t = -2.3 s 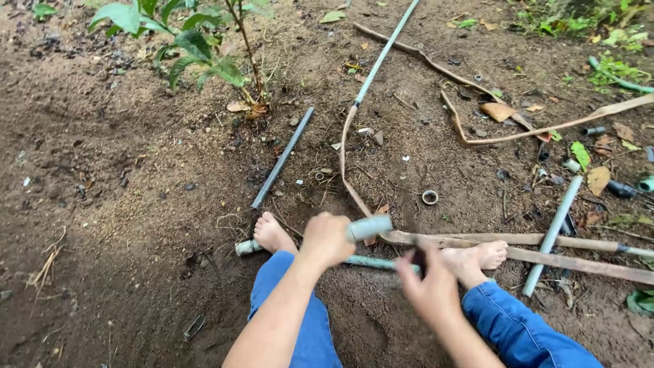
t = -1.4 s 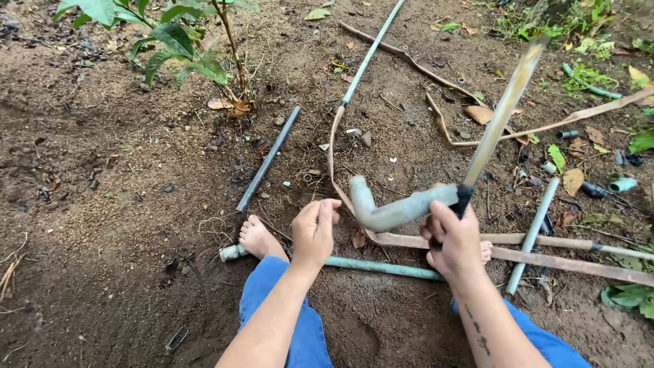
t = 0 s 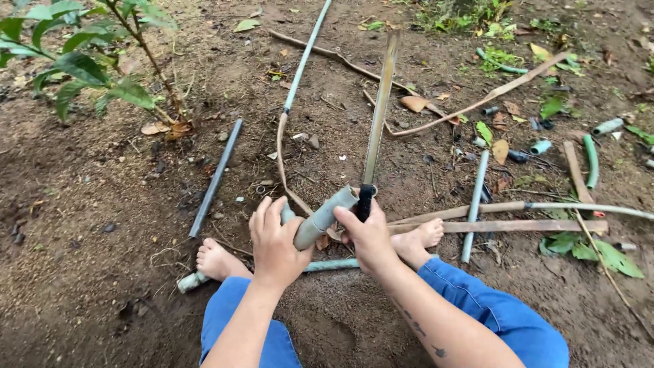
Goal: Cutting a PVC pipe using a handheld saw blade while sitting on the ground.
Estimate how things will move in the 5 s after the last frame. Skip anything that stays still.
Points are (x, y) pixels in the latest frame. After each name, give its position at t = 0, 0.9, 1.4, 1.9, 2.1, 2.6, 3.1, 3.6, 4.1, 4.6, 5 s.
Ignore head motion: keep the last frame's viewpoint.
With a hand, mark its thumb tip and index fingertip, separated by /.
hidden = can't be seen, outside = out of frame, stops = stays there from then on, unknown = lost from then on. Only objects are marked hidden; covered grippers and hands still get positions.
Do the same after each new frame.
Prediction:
grey PVC pipe with elbow: (317, 223) (275, 206) (277, 208) (280, 214) (273, 211) stops
saw blade with black handle: (378, 128) (319, 217) (313, 249) (309, 221) (303, 212) (291, 213) (287, 218) (286, 220) (288, 228) (297, 240) (295, 231)
left hand: (310, 237)/(303, 223) (272, 220)/(263, 200) (273, 227)/(266, 209) (276, 229)/(272, 221) (272, 222)/(263, 212) (262, 219)/(265, 213) (265, 220)/(266, 217) (269, 223)/(264, 223) (266, 224)/(263, 226) (261, 227)/(263, 231) (269, 221)/(266, 224)
right hand: (334, 207)/(346, 194) (356, 292)/(347, 270) (343, 300)/(337, 272) (341, 291)/(338, 267) (345, 287)/(340, 268) (338, 279)/(332, 259) (332, 281)/(328, 256) (330, 272)/(331, 264) (334, 288)/(336, 280) (339, 293)/(342, 289) (338, 291)/(339, 281)

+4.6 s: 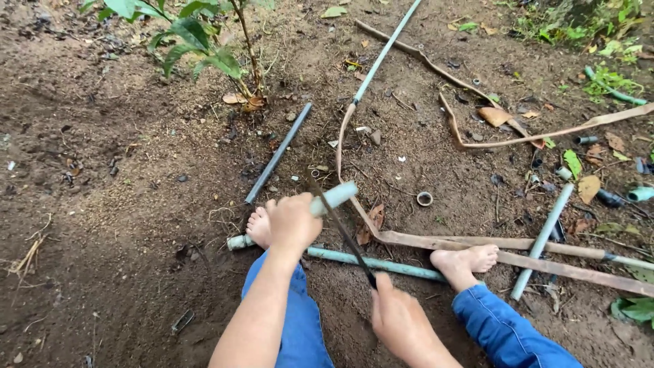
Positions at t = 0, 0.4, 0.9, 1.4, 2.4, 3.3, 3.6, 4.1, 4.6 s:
grey PVC pipe with elbow: (323, 203) (327, 202) (350, 222) (355, 225) (333, 205) (316, 189) (313, 187) (324, 193) (348, 215)
saw blade with black handle: (343, 233) (343, 224) (351, 212) (351, 208) (357, 229) (339, 224) (333, 221) (344, 228) (350, 216)
left hand: (312, 214)/(313, 218) (320, 210)/(317, 212) (338, 231)/(338, 224) (342, 236)/(341, 228) (316, 221)/(316, 219) (306, 206)/(300, 198) (307, 204)/(302, 193) (312, 209)/(309, 204) (333, 229)/(333, 218)
right hand: (376, 294)/(379, 291) (376, 292)/(378, 282) (375, 278)/(379, 271) (373, 269)/(377, 269) (366, 274)/(369, 269) (373, 289)/(375, 278) (368, 291)/(370, 283) (372, 283)/(375, 267) (369, 271)/(369, 265)

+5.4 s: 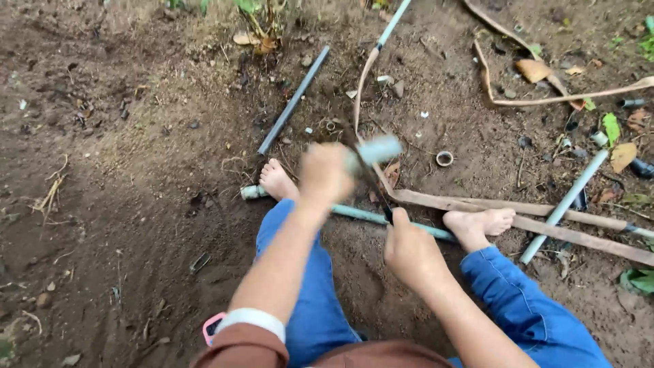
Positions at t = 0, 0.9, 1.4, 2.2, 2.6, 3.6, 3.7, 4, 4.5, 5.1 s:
grey PVC pipe with elbow: (362, 156) (343, 137) (339, 135) (346, 144) (349, 141) (351, 140) (346, 142) (351, 141) (351, 152) (358, 151)
saw blade with black handle: (368, 174) (373, 166) hidden hidden hidden (287, 101) (386, 80) (427, 128) (400, 167) (368, 166)
left hand: (346, 174)/(346, 169) (333, 142)/(331, 140) (331, 152)/(327, 141) (339, 157)/(335, 146) (339, 159)/(335, 146) (342, 154)/(336, 152) (340, 153)/(337, 151) (341, 155)/(341, 153) (346, 161)/(344, 161) (348, 164)/(343, 158)
right hand: (391, 232)/(398, 224) (392, 257)/(388, 237) unknown

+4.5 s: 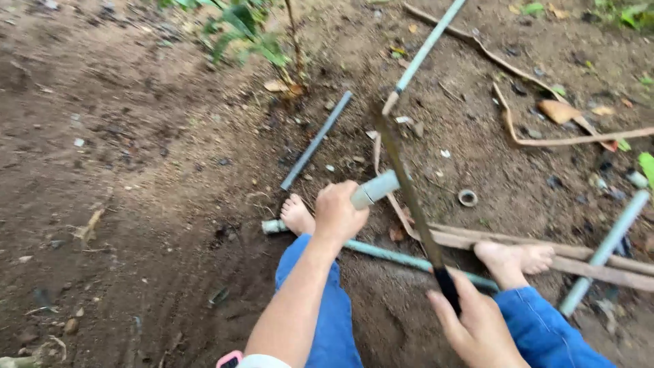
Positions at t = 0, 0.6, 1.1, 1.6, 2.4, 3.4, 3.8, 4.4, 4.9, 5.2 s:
grey PVC pipe with elbow: (367, 193) (373, 192) (371, 194) (357, 187) (367, 190) (373, 192) (390, 207) (397, 207) (369, 188) (399, 214)
saw blade with black handle: (414, 210) (383, 208) (384, 219) (381, 234) (383, 229) (387, 219) (398, 224) (400, 224) (382, 221) (399, 211)
left hand: (361, 202)/(360, 201) (363, 204)/(359, 199) (356, 207)/(354, 201) (350, 203)/(343, 195) (355, 201)/(353, 197) (365, 207)/(362, 206) (368, 217)/(370, 216) (370, 212)/(370, 208) (364, 205)/(363, 204) (378, 221)/(379, 213)
right hand: (436, 301)/(438, 272) (408, 285)/(413, 255) (405, 287)/(412, 284) (405, 300)/(409, 293) (405, 294)/(412, 283) (413, 292)/(419, 282) (413, 282)/(420, 267) (408, 276)/(415, 267) (401, 281)/(407, 270) (408, 266)/(410, 257)

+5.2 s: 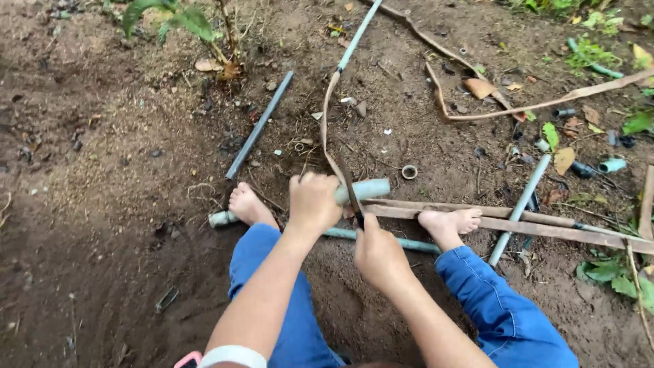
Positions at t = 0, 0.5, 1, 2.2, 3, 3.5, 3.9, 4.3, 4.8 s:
grey PVC pipe with elbow: (349, 192) (317, 169) (315, 163) (338, 178) (315, 163) (342, 167) (368, 178) (375, 182) (384, 183)
saw blade with black handle: (349, 189) (326, 195) (331, 195) (351, 184) (364, 171) (374, 164) (468, 117) (478, 112) (477, 86)
left hand: (330, 202)/(330, 194) (304, 174)/(301, 177) (302, 176)/(302, 177) (323, 188)/(324, 182) (307, 167)/(325, 165) (338, 178)/(345, 160) (364, 189)/(362, 170) (345, 185)/(320, 160) (369, 196)/(363, 176)
right hand: (362, 241)/(363, 232) (356, 267)/(361, 258) (358, 267)/(364, 256) (370, 265)/(376, 245) (383, 258)/(376, 244) (390, 257)/(382, 242) (401, 174)/(414, 170) (408, 168)/(425, 161) (421, 161)/(425, 139)

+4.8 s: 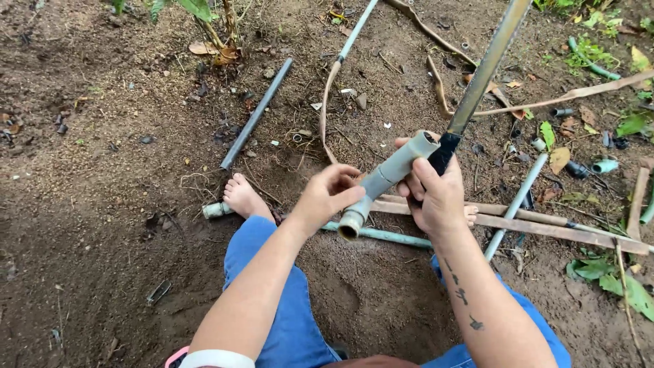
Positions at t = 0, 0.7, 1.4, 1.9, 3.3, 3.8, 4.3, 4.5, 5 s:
grey PVC pipe with elbow: (382, 179) (404, 158) (405, 162) (375, 172) (326, 177) (311, 172) (293, 165) stops
saw blade with black handle: (480, 82) (527, 97) (496, 127) (449, 101) (338, 169) (328, 189) (319, 185) (318, 196) (324, 211)
left hand: (366, 191)/(360, 170) (387, 224)/(388, 225) (383, 213)/(379, 205) (362, 188)/(355, 177) (313, 159)/(308, 158) (285, 153)/(283, 148) (278, 152)/(270, 146) (274, 152)/(269, 147) (274, 157)/(269, 151)
right hand: (420, 157)/(425, 135) (447, 142)/(452, 136) (447, 146)/(441, 138) (410, 154)/(407, 151) (364, 249)/(359, 224) (341, 246)/(342, 236) (348, 260)/(345, 253) (347, 267)/(345, 262) (345, 272)/(345, 267)

